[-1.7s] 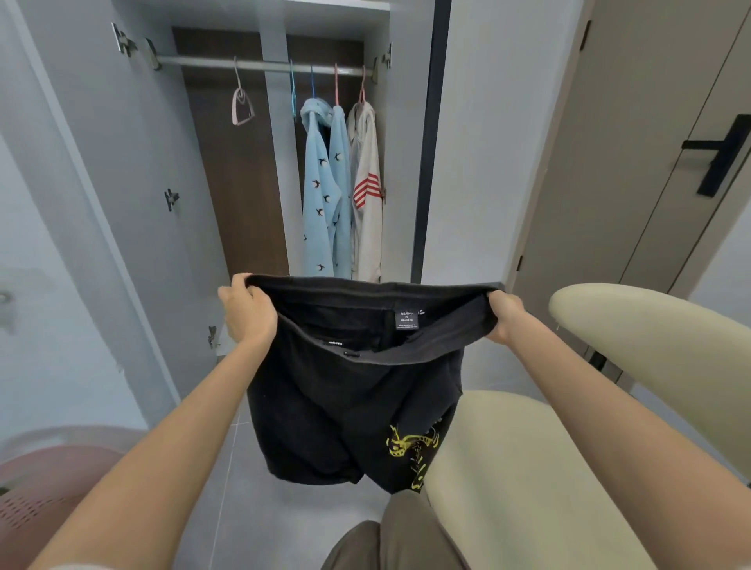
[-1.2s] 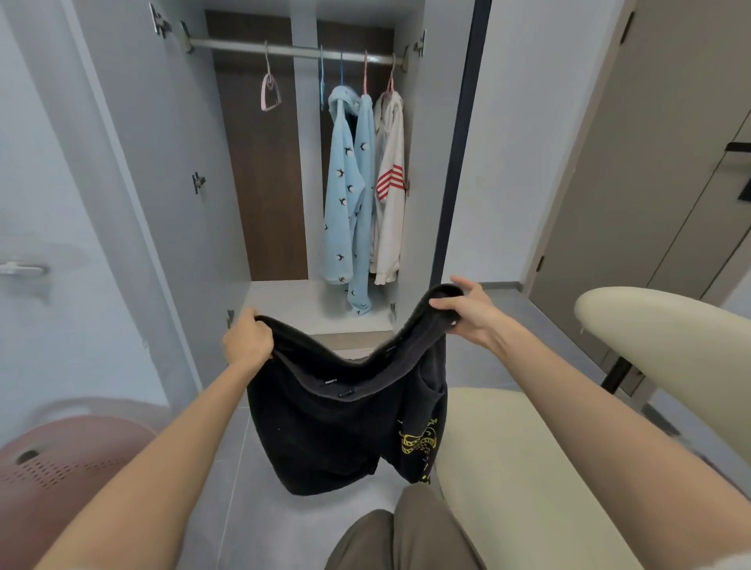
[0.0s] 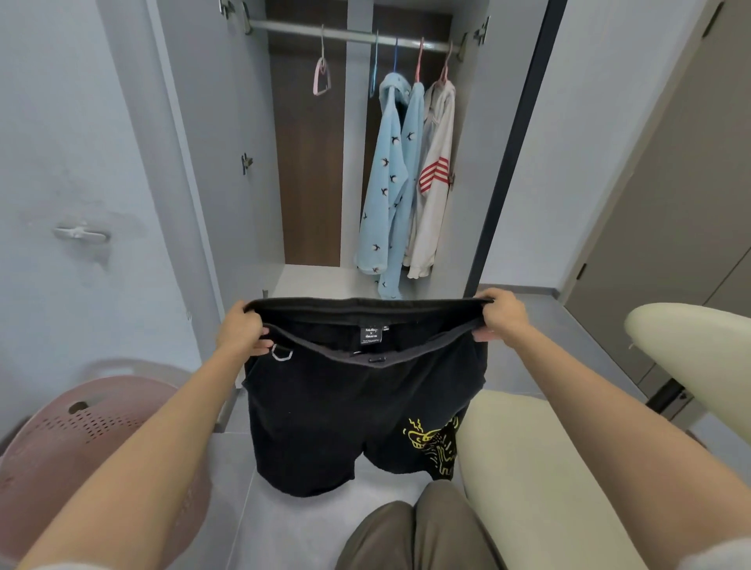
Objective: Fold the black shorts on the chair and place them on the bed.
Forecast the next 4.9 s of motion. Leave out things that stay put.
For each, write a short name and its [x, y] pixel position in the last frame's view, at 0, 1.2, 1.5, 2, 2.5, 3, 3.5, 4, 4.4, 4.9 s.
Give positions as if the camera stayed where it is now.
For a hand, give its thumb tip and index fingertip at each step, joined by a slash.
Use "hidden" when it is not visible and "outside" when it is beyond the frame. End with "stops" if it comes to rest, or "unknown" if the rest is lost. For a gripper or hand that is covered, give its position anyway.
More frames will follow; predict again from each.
black shorts with yellow print: [364, 394] [374, 405] [375, 413] [366, 388] [372, 382] [382, 393] [362, 390] [384, 403] [397, 396] [359, 396]
left hand: [245, 316]/[255, 308] [376, 294]/[395, 272] [372, 294]/[383, 287] [364, 292]/[379, 279] [374, 287]/[387, 271] [345, 286]/[355, 269] [356, 286]/[365, 270] [330, 297]/[344, 287] [336, 302]/[350, 294] [355, 304]/[368, 294]
right hand: [492, 314]/[474, 305] [387, 279]/[399, 282] [392, 285]/[388, 278] [384, 385]/[385, 350] [376, 380]/[386, 363] [435, 347]/[428, 337] [423, 354]/[415, 373] [446, 328]/[454, 352] [459, 322]/[465, 344] [435, 353]/[452, 341]

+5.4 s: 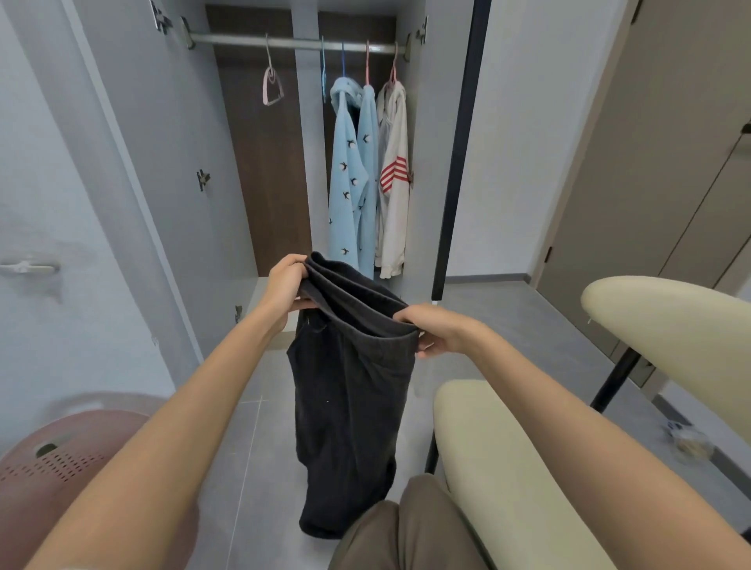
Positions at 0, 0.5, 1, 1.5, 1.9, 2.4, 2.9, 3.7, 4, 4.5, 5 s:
black shorts with yellow print: [350, 394] [447, 353] [574, 411] [557, 484] [548, 500] [536, 489] [512, 490] [528, 479] [529, 489] [530, 484] [543, 487]
left hand: [300, 275]/[317, 265] [450, 206]/[470, 194] [625, 295]/[647, 293] [632, 418]/[639, 412] [595, 481]/[610, 475] [498, 420]/[502, 403] [454, 399]/[459, 383] [476, 385]/[479, 373] [503, 423]/[501, 401] [474, 401]/[474, 384] [561, 471]/[571, 448]
right hand: [393, 324]/[395, 330] [549, 277]/[560, 275] [735, 410]/[708, 397] [716, 523]/[697, 515] outside [598, 457]/[588, 436] [542, 430]/[537, 413] [538, 424]/[536, 404] [528, 447]/[533, 424] [540, 445]/[548, 427] [659, 521]/[684, 504]

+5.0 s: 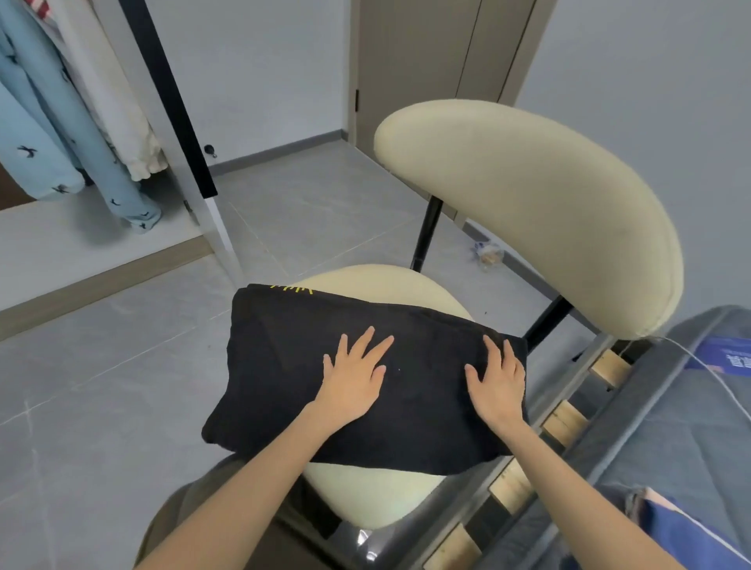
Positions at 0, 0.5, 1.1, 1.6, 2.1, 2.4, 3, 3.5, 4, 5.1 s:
black shorts with yellow print: [370, 382] [363, 380] [371, 379] [335, 377] [327, 376] [327, 376] [322, 380] [365, 379] [380, 388] [360, 383]
left hand: [382, 362]/[389, 331] [423, 407]/[423, 368] [421, 405]/[421, 365] [333, 380]/[342, 357] [334, 349]/[334, 362] [349, 365]/[329, 364] [322, 376]/[308, 368] [377, 377]/[366, 347] [341, 369]/[346, 354] [341, 371]/[337, 335]
right hand: [470, 363]/[486, 337] [497, 387]/[511, 392] [494, 371]/[509, 363] [385, 342]/[404, 310] [388, 362]/[375, 348] [386, 394]/[377, 375] [386, 375]/[402, 374] [430, 345]/[437, 315] [381, 337]/[399, 302] [368, 355]/[361, 321]

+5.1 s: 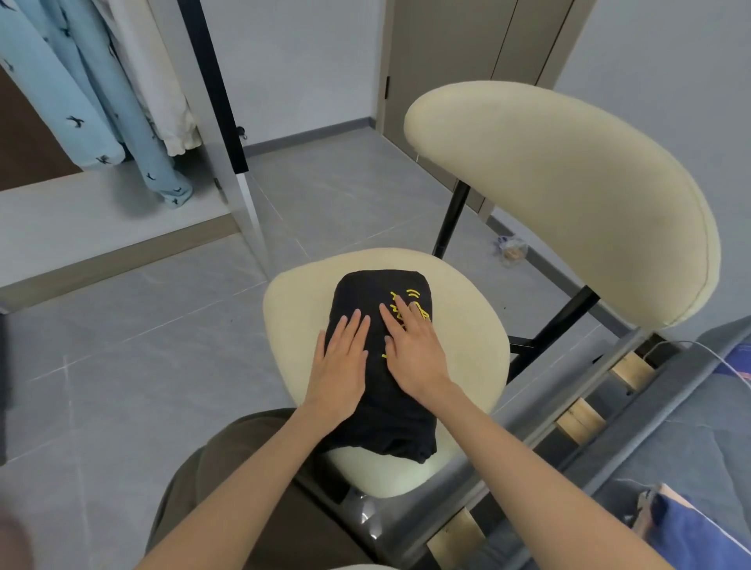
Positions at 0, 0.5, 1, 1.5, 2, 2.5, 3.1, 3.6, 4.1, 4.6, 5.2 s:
black shorts with yellow print: [379, 358] [377, 364] [375, 362] [375, 364] [387, 365] [462, 382] [677, 522] outside outside outside outside
left hand: [362, 345]/[360, 311] [361, 347]/[360, 314] [357, 344]/[359, 314] [347, 330]/[331, 318] [359, 325]/[350, 344] [431, 334]/[443, 357] [704, 522]/[674, 528] outside outside outside outside
right hand: [388, 332]/[384, 299] [385, 334]/[383, 300] [377, 374]/[388, 337] [407, 351]/[427, 338] [405, 327]/[424, 337] [482, 326]/[483, 331] [720, 439]/[694, 435] outside outside outside outside

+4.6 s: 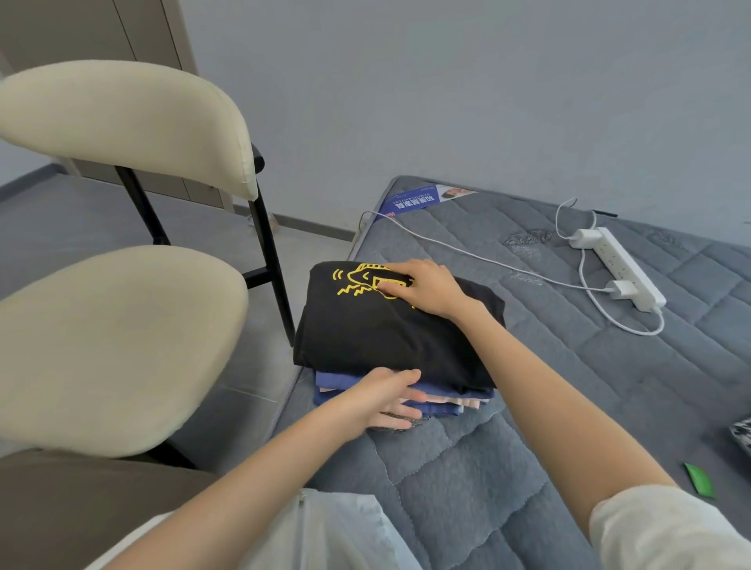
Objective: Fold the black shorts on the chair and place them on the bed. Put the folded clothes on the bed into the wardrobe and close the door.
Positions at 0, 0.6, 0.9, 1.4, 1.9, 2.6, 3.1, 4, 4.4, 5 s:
black shorts with yellow print: [397, 324] [396, 326] [396, 329] [400, 337] [396, 337] [395, 336] [385, 323] outside outside hidden
stack of folded blue and pink clothes: [405, 393] [405, 393] [405, 393] [405, 393] [394, 399] [390, 399] [378, 387] outside outside hidden
left hand: [420, 370]/[422, 384] [339, 298]/[332, 265] [356, 287]/[351, 264] [368, 302]/[334, 280] [362, 312]/[347, 310] [350, 314]/[359, 335] [341, 299]/[356, 321] outside outside unknown
right hand: [382, 281]/[381, 267] [385, 271]/[375, 266] [399, 277]/[392, 257] [425, 300]/[441, 275] [433, 320]/[474, 318] [443, 318]/[456, 322] [433, 316]/[439, 318] outside/[52, 210] outside unknown

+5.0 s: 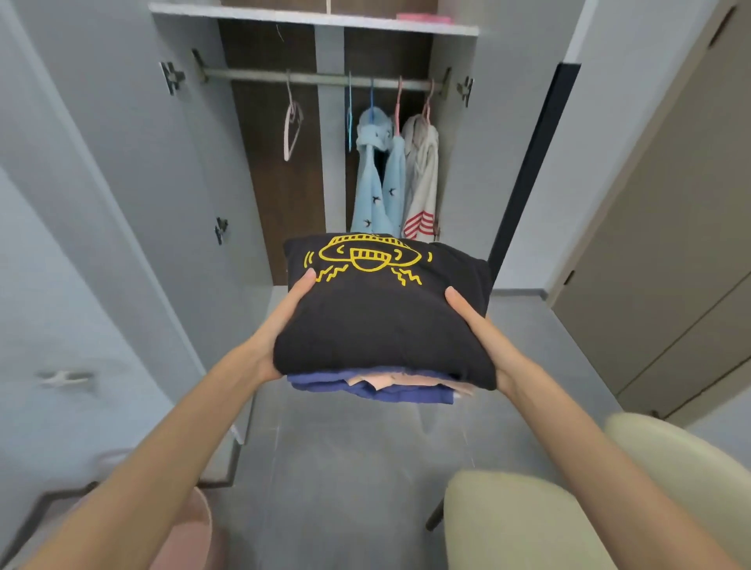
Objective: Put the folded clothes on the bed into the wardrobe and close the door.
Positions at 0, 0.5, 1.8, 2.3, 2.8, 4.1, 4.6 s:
black shorts with yellow print: [385, 306] [323, 136] outside outside outside outside outside
stack of folded blue and pink clothes: [378, 384] [321, 226] outside [264, 6] [250, 20] [248, 16] [241, 21]
left hand: [321, 272]/[349, 290] [232, 72]/[280, 130] outside outside outside [240, 12]/outside [230, 7]/outside
right hand: [445, 291]/[441, 294] [393, 106]/[368, 143] outside outside outside [279, 7]/outside outside

